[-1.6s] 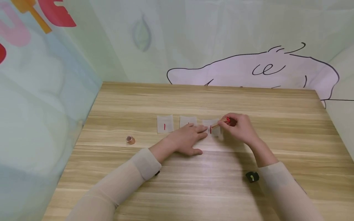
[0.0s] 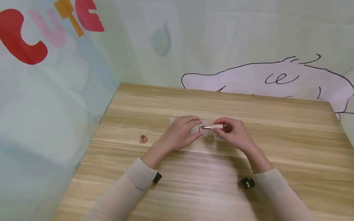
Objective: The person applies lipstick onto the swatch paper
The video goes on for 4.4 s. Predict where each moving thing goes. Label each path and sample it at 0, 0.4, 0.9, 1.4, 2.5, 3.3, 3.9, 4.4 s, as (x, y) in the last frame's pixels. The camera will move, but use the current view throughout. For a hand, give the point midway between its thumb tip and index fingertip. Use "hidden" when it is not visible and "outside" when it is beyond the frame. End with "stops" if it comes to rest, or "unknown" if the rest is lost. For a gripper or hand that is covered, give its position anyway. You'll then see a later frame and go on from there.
rose-gold lipstick tube: (216, 126) (208, 128) (204, 129) (202, 129) (203, 131) (203, 131) (205, 131) (207, 131)
left hand: (195, 128) (192, 128) (188, 132) (186, 132) (187, 133) (188, 133) (177, 131) (165, 132)
right hand: (206, 128) (198, 130) (194, 130) (192, 131) (193, 133) (193, 133) (196, 133) (197, 133)

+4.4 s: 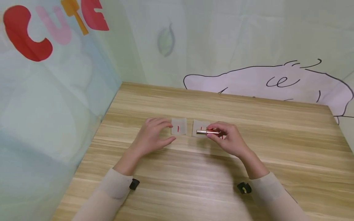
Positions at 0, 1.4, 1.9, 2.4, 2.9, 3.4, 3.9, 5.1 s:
rose-gold lipstick cap: hidden (145, 137) (149, 134) (162, 129) (180, 130) (185, 132) (189, 134) (193, 134)
left hand: (168, 132) (141, 138) (145, 136) (157, 132) (174, 133) (180, 135) (184, 136) (187, 137)

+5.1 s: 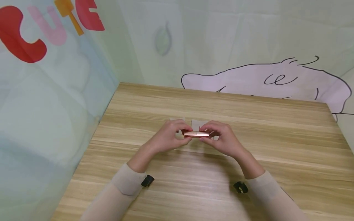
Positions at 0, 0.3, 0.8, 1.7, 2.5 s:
rose-gold lipstick tube: (203, 134) (205, 134) (209, 133) (221, 132) (235, 133)
rose-gold lipstick cap: (190, 134) (193, 133) (201, 129) (219, 128) (235, 129)
left hand: (185, 136) (187, 135) (196, 131) (215, 131) (229, 131)
right hand: (193, 135) (194, 136) (196, 135) (208, 134) (222, 132)

